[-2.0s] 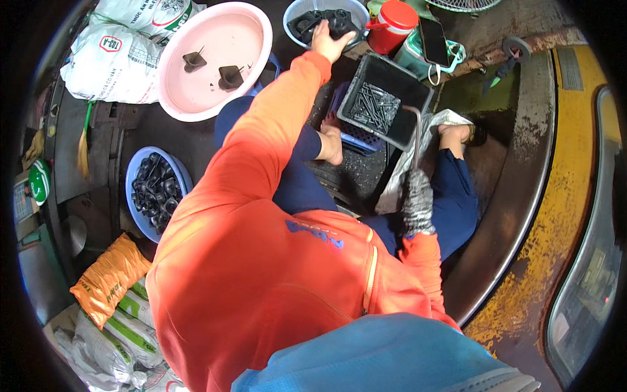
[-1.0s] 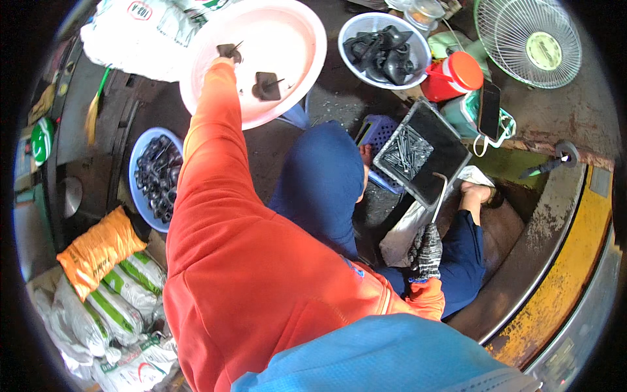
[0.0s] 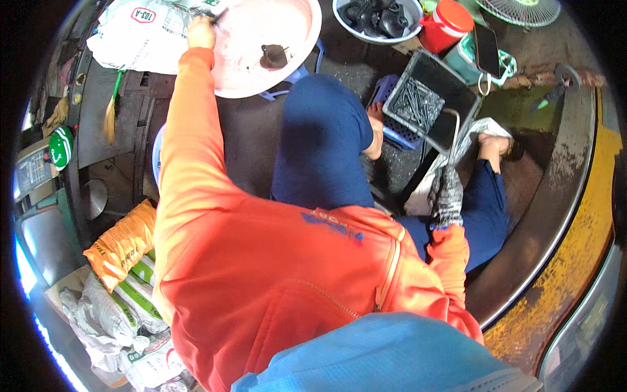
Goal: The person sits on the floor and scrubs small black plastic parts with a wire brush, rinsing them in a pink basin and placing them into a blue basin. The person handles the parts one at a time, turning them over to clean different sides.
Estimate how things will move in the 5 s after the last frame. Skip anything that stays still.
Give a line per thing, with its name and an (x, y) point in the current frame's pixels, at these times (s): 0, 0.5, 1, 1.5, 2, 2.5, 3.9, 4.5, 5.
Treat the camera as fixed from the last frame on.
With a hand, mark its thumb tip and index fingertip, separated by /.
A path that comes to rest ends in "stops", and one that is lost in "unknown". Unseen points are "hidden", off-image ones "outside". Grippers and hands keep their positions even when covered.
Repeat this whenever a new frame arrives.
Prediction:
bent metal rod: (455, 135) (453, 130) (416, 112) (416, 108) (419, 110) (424, 105) (410, 114) (410, 116) (403, 127)
black plastic flanged part: (209, 17) (302, 43) (397, 98) (399, 99) (399, 101) stops
left hand: (208, 24)/(211, 19) (376, 17)/(386, 8) (380, 109)/(384, 105) (402, 109)/(400, 85) (403, 110)/(400, 87) (403, 110)/(400, 87) (403, 112)/(401, 88) stops
right hand: (447, 167)/(437, 176) (436, 164)/(441, 153) (411, 144)/(410, 139) (417, 144)/(417, 139) (412, 144)/(415, 137) (411, 139)/(414, 139) (413, 143)/(411, 145) (410, 143)/(408, 146) (407, 149)/(405, 154)

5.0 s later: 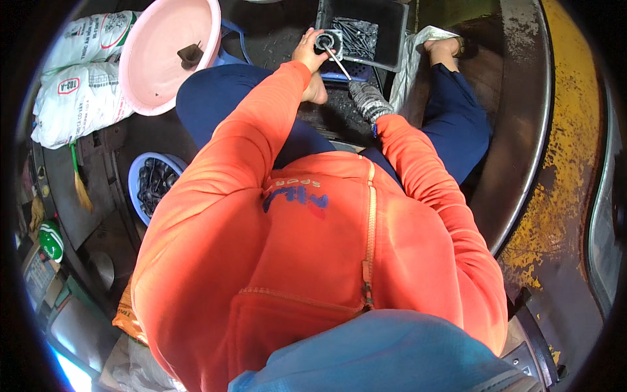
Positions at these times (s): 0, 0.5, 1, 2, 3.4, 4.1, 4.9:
bent metal rod: (338, 63) (340, 64) (374, 47) outside hidden hidden hidden
light blue plastic basket: hidden outside outside outside outside (369, 23) (363, 25)
black and green trimming knife: outside outside outside outside (465, 73) (442, 76) (425, 53)
black plastic flanged part: (327, 43) (328, 43) outside outside hidden hidden hidden
left hand: (333, 53)/(324, 31) (334, 53)/(323, 32) outside outside (233, 21)/(239, 20) (331, 45)/(328, 39) (323, 11)/outside
right hand: (351, 82)/(353, 89) (352, 83)/(352, 90) (372, 92)/(374, 86) outside (471, 66)/(462, 57) (445, 72)/(438, 69) (416, 59)/(416, 55)

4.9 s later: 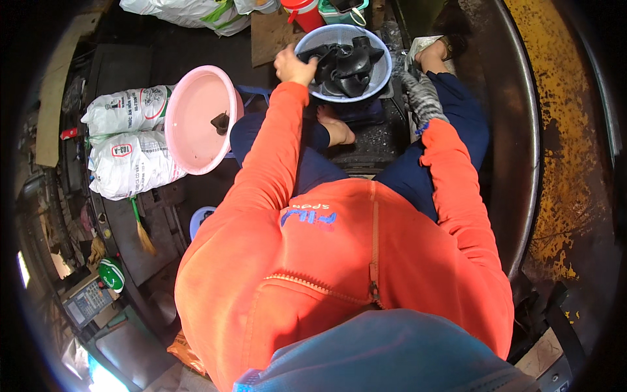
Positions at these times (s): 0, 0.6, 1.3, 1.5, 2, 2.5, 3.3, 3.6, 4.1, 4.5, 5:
black and green trimming knife: (408, 67) (394, 68) (406, 56) (379, 69) (304, 113) (337, 107) (324, 116) (319, 119) (332, 93) (354, 91) (368, 59)
left hand: (311, 62)/(290, 51) (319, 84)/(318, 79) (307, 58)/(294, 44) (356, 87)/(360, 63) (301, 94)/(306, 91) (343, 92)/(345, 91) (311, 102)/(307, 108) (314, 105)/(317, 111) (342, 107)/(337, 112) (363, 108)/(355, 112) (387, 81)/(379, 91)
right hand: (399, 76)/(402, 71) (384, 75)/(400, 65) (394, 63)/(414, 58) (392, 69)/(390, 67) unknown

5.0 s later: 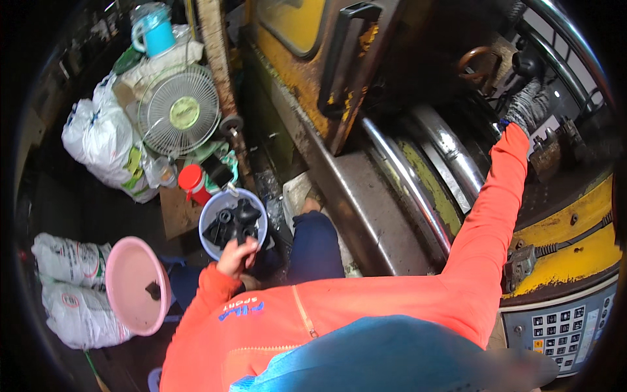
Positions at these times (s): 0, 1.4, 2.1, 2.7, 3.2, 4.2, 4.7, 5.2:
black and green trimming knife: (240, 233) (140, 286) (243, 254) (240, 260) (228, 261) (231, 266) (229, 260) (226, 263)
black plastic flanged part: (526, 65) (155, 299) stops
yellow sliding machine door with window: (296, 29) (284, 21) (305, 52) (386, 61) stops
left hand: (256, 244)/(254, 252) (147, 283)/(150, 287) (253, 264)/(252, 271) (249, 267)/(247, 272) (239, 265)/(239, 269) stops
right hand: (532, 79)/(537, 83) (331, 90)/(341, 86) (363, 117)/(382, 101) (447, 168)/(452, 154) (458, 175)/(460, 166) (453, 172)/(456, 161) (430, 156)/(438, 144) (413, 174)/(430, 154)

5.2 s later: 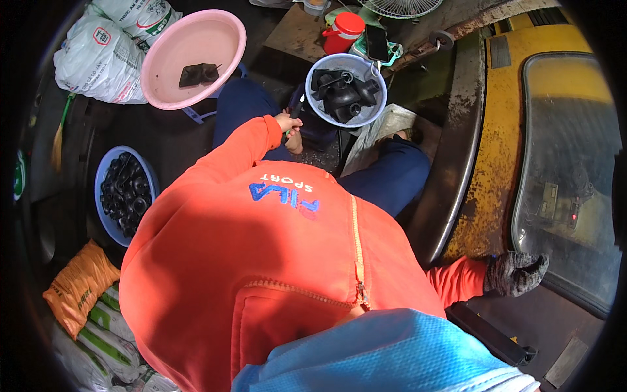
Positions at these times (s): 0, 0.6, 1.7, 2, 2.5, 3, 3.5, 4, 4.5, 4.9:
black plastic flanged part: hidden hidden (341, 97) (341, 97) (366, 100) (375, 116) (372, 129) (384, 115) (382, 121) (366, 137)
left hand: (302, 122)/(299, 123) (298, 122)/(297, 123) (337, 98)/(329, 96) (349, 94)/(329, 87) (379, 116)/(378, 81) (387, 128)/(388, 100) (372, 143)/(387, 126) (385, 132)/(398, 108) (385, 134)/(396, 115) (366, 149)/(386, 140)
right hand: (539, 256)/(546, 255) (530, 255)/(537, 253) (376, 134)/(371, 132) (361, 140)/(367, 131) (356, 131)/(366, 113) (360, 116)/(367, 100) (352, 141)/(356, 111) (362, 116)/(376, 95) (364, 126)/(371, 107) (353, 144)/(356, 117)

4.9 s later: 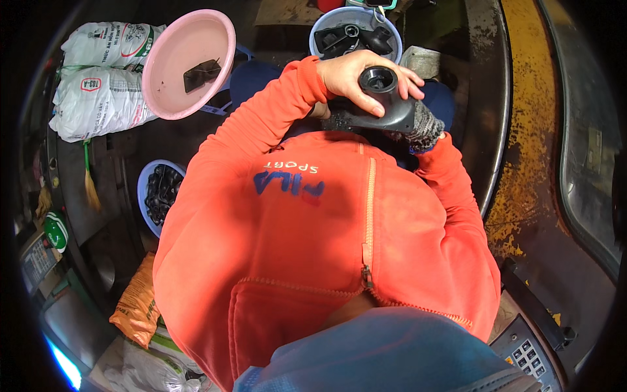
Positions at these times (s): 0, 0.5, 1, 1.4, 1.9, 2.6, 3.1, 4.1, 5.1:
black plastic flanged part: (379, 98) (400, 78) (391, 84) (384, 96) (392, 68) (383, 100) (395, 75) (382, 116) (386, 119)
left hand: (381, 113)/(401, 99) (408, 99)/(414, 64) (397, 102)/(411, 78) (387, 114)/(410, 98) (402, 89)/(407, 56) (383, 115)/(406, 99) (378, 87)/(409, 33) (380, 140)/(409, 124) (382, 141)/(414, 126)
right hand: (367, 109)/(363, 77) (372, 75)/(380, 51) (367, 99)/(365, 63) (374, 103)/(374, 73) (365, 75)/(374, 44) (368, 115)/(363, 81) (359, 88)/(371, 47) (379, 124)/(374, 89) (381, 121)/(374, 93)

